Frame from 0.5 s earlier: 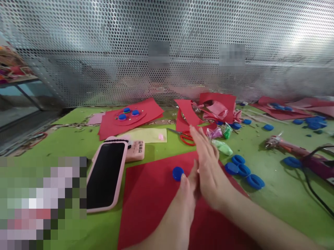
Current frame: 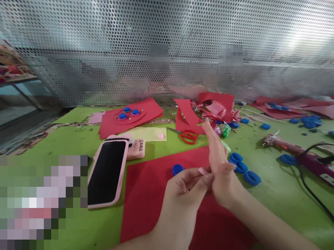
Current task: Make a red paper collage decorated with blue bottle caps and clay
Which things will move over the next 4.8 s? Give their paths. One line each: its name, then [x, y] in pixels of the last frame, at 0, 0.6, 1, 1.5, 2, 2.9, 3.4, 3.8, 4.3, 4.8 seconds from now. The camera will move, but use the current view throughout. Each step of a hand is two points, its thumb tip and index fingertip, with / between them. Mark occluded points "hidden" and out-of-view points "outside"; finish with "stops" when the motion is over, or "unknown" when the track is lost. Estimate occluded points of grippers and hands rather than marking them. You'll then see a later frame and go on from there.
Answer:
pink clay roll: [203, 172] [191, 167] [194, 175] [194, 167] [196, 159] [217, 174] [225, 171] [236, 165] [213, 158] [206, 155]
left hand: [213, 169]/[215, 172] [189, 164]/[193, 170] [194, 167]/[196, 175] [195, 167]/[198, 163] [200, 162]/[200, 154] [189, 177]/[206, 161] [205, 184]/[217, 164] [204, 174]/[231, 167] [191, 162]/[216, 158] [188, 159]/[213, 156]
right hand: [229, 167]/[208, 123] [189, 180]/[192, 181] [192, 179]/[193, 181] [190, 186]/[195, 179] [230, 141]/[203, 134] [297, 173]/[247, 96] [317, 152]/[256, 89] [316, 144]/[262, 96] [249, 131]/[231, 103] [229, 130]/[226, 102]

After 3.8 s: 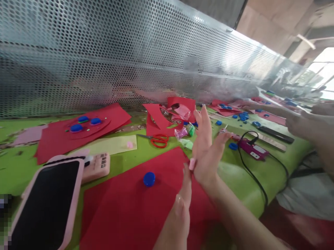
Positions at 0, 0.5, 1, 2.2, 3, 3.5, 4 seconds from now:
pink clay roll: [192, 165] [175, 162] [169, 161] [144, 179] [135, 175] [136, 174] [143, 179]
left hand: [167, 181]/[192, 166] [154, 171]/[180, 161] [151, 169]/[177, 160] [140, 177]/[163, 175] [135, 175]/[139, 174] [136, 175]/[137, 174] [143, 180]/[144, 189]
right hand: [232, 140]/[205, 105] [197, 135]/[186, 110] [183, 135]/[182, 109] [145, 161]/[154, 118] [147, 150]/[142, 164] [143, 182]/[145, 188] [146, 177]/[143, 171]

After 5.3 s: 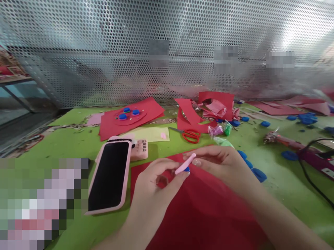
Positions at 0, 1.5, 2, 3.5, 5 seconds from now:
pink clay roll: [185, 164] [187, 161] [187, 163] [193, 170] [189, 166]
left hand: [185, 171]/[185, 170] [181, 164]/[181, 168] [181, 162]/[180, 167] [189, 169]/[184, 179] [180, 163]/[184, 168]
right hand: [189, 161]/[185, 158] [192, 151]/[183, 156] [192, 156]/[188, 163] [194, 172]/[186, 167] [188, 167]/[182, 165]

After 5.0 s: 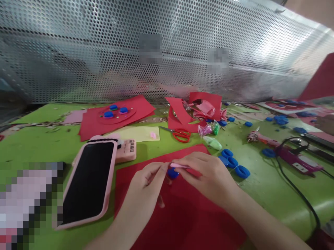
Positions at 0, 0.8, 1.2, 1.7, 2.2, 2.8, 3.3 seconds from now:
pink clay roll: [179, 166] [175, 170] [177, 171] [177, 167] [178, 165] [174, 168] [162, 170]
left hand: [169, 163]/[173, 169] [172, 167]/[172, 169] [173, 165]/[172, 171] [166, 161]/[166, 158] [167, 166]/[172, 161] [174, 168]/[176, 165] [158, 158]/[159, 157]
right hand: [177, 168]/[172, 166] [177, 172]/[177, 174] [178, 175]/[178, 176] [179, 171]/[180, 171] [179, 169]/[180, 169] [179, 173]/[177, 173] [153, 116]/[158, 120]

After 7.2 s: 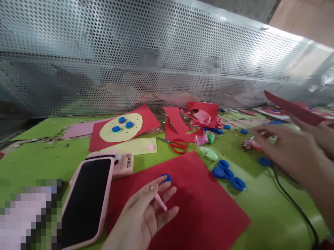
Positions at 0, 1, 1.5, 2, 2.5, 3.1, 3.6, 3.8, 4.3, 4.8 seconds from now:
pink clay roll: [160, 200] [161, 190] [161, 191] [161, 188] [163, 190] [161, 189] [153, 185] [151, 186] [142, 185] [104, 169]
red paper collage with red circle and blue caps: hidden hidden hidden hidden hidden hidden [239, 108] [221, 109] [172, 118] [123, 126]
left hand: [158, 188]/[161, 179] [162, 180]/[166, 172] [166, 183]/[163, 172] [167, 183]/[165, 174] [163, 180]/[163, 168] [162, 177]/[159, 160] [153, 172]/[153, 161] [151, 172]/[154, 163] [141, 168]/[144, 161] [99, 157]/[101, 147]
right hand: [254, 136]/[251, 135] [164, 201]/[175, 209] [163, 203]/[169, 204] [169, 200]/[176, 205] [165, 211]/[165, 206] [167, 205]/[168, 202] [212, 135]/[219, 120] [224, 119]/[228, 117] unknown

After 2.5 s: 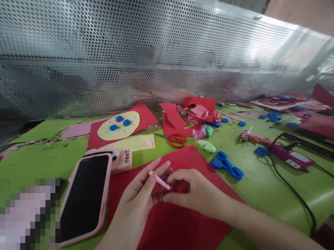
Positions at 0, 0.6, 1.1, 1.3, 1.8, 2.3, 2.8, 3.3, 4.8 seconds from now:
pink clay roll: [160, 181] [157, 180] [150, 176] [148, 177] [138, 176] [100, 162] [129, 174] [149, 183] [156, 184]
red paper collage with red circle and blue caps: hidden hidden [233, 97] [218, 102] [169, 113] [120, 124] [125, 122] stops
left hand: [159, 171]/[160, 160] [158, 168]/[155, 153] [149, 163]/[149, 154] [147, 164]/[150, 156] [136, 159]/[140, 154] [94, 151]/[96, 142] [119, 161]/[124, 149] [145, 170]/[149, 160] [163, 179]/[162, 167]
right hand: [162, 201]/[163, 196] [163, 194]/[166, 192] [208, 127]/[215, 111] [221, 111]/[225, 109] unknown

